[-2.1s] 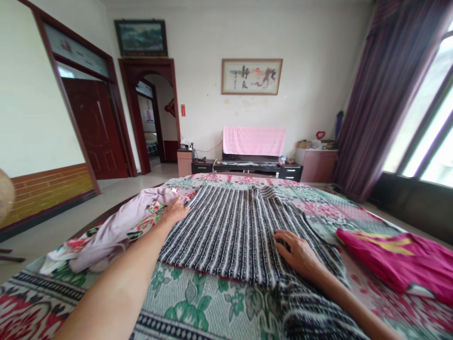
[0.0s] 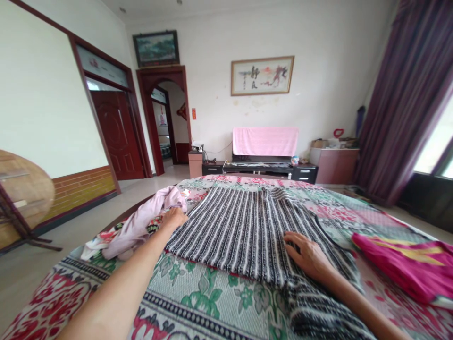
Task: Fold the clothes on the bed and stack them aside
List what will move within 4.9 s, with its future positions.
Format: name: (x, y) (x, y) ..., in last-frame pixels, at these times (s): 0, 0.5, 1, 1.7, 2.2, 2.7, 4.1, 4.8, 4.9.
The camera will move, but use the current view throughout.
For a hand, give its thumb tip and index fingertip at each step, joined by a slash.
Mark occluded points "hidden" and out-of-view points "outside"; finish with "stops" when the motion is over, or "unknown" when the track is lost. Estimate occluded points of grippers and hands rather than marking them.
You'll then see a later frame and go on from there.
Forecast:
left hand: (185, 216)/(180, 217) (203, 219)/(206, 221) (189, 215)/(192, 214) (176, 231)/(177, 218) (216, 245)/(219, 238) (287, 306)/(293, 313) (269, 302)/(290, 295) (266, 293)/(284, 288) (266, 295)/(289, 287)
right hand: (287, 244)/(282, 241) (287, 244)/(282, 241) (287, 244)/(282, 241) (287, 245)/(282, 241) (317, 264)/(305, 257) (327, 280)/(313, 274) (333, 285)/(318, 279) (335, 287)/(321, 287) (335, 287)/(322, 287)

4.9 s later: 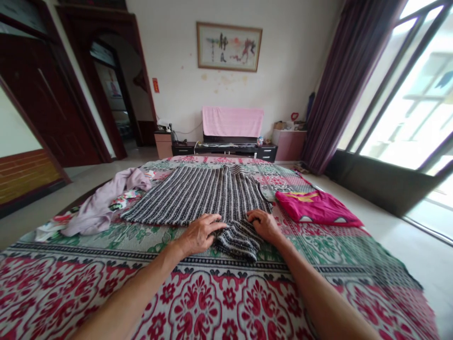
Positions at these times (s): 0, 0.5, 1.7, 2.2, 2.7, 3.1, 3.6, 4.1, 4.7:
black and white striped knit sweater: (207, 195) (207, 196) (209, 196) (204, 195) (210, 188) (209, 186) (208, 189) (209, 203) (209, 202)
left hand: (212, 235)/(227, 227) (218, 237)/(228, 228) (128, 219)/(136, 215) unknown
right hand: (256, 223)/(248, 224) (255, 223)/(248, 224) (262, 252)/(249, 238) (250, 215)/(249, 218) (258, 184)/(256, 184) (241, 209)/(237, 205) (251, 205)/(243, 207) (251, 209)/(254, 216) (252, 217)/(245, 209)

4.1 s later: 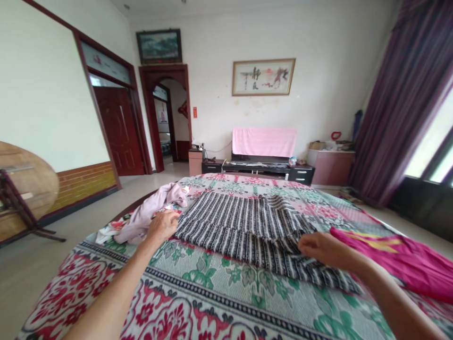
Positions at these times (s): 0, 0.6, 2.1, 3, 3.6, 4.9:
left hand: (174, 220)/(179, 218) (183, 228)/(185, 225) (276, 236)/(274, 232) (268, 235)/(268, 222) (254, 233)/(255, 237) (269, 246)/(266, 236)
right hand: (302, 248)/(306, 258) (303, 259)/(291, 245) (325, 251)/(321, 254) (323, 253)/(313, 246) (280, 244)/(274, 234) (288, 242)/(284, 233)

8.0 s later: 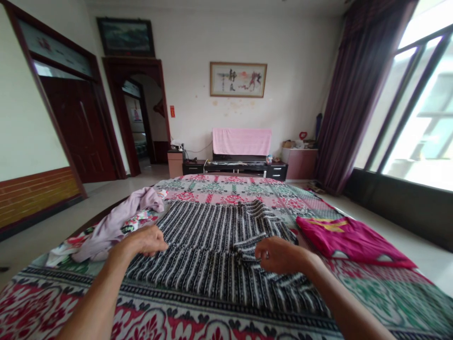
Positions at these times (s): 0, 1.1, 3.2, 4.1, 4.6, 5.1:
left hand: (165, 248)/(159, 254) (178, 204)/(173, 197) (156, 220)/(159, 218) (158, 221)/(163, 218) (186, 227)/(181, 222) (185, 228)/(178, 220)
right hand: (268, 263)/(260, 264) (259, 203)/(263, 201) (254, 248)/(246, 239) (258, 248)/(248, 246) (232, 237)/(227, 236) (232, 248)/(226, 236)

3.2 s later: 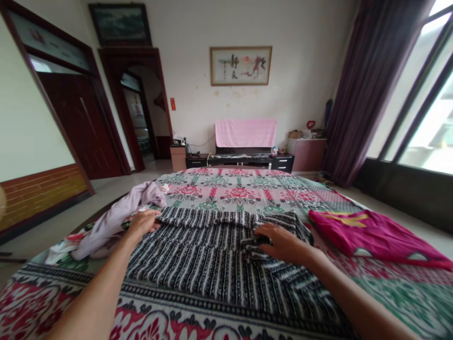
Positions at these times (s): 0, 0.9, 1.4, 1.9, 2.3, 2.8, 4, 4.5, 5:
left hand: (157, 215)/(160, 214) (159, 216)/(164, 213) (188, 222)/(184, 217) (187, 223)/(180, 214) (186, 224)/(181, 216) (192, 223)/(188, 218) (265, 241)/(269, 245) (259, 246)/(265, 251) (240, 231)/(250, 231)
right hand: (263, 244)/(254, 234) (268, 244)/(255, 242) (237, 233)/(233, 232) (238, 244)/(231, 232) (239, 248)/(231, 231) (238, 246)/(231, 231) (298, 221)/(294, 214) (294, 221)/(293, 216) (296, 225)/(292, 214)

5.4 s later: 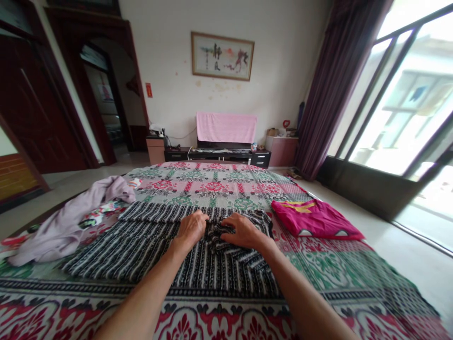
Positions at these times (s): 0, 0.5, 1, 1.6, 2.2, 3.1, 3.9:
black and white striped knit sweater: (195, 243) (195, 243) (195, 242) (194, 242) (190, 243) (203, 247) (197, 243)
left hand: (203, 220)/(208, 221) (202, 218)/(209, 217) (211, 220)/(211, 212) (222, 222)/(226, 215) (229, 237)/(235, 235) (190, 220)/(196, 219) (106, 240)/(100, 244)
right hand: (224, 236)/(222, 227) (225, 234)/(222, 234) (227, 229)/(220, 223) (254, 212)/(245, 209) (258, 218)/(253, 215) (252, 224)/(247, 220) (136, 216)/(126, 215)

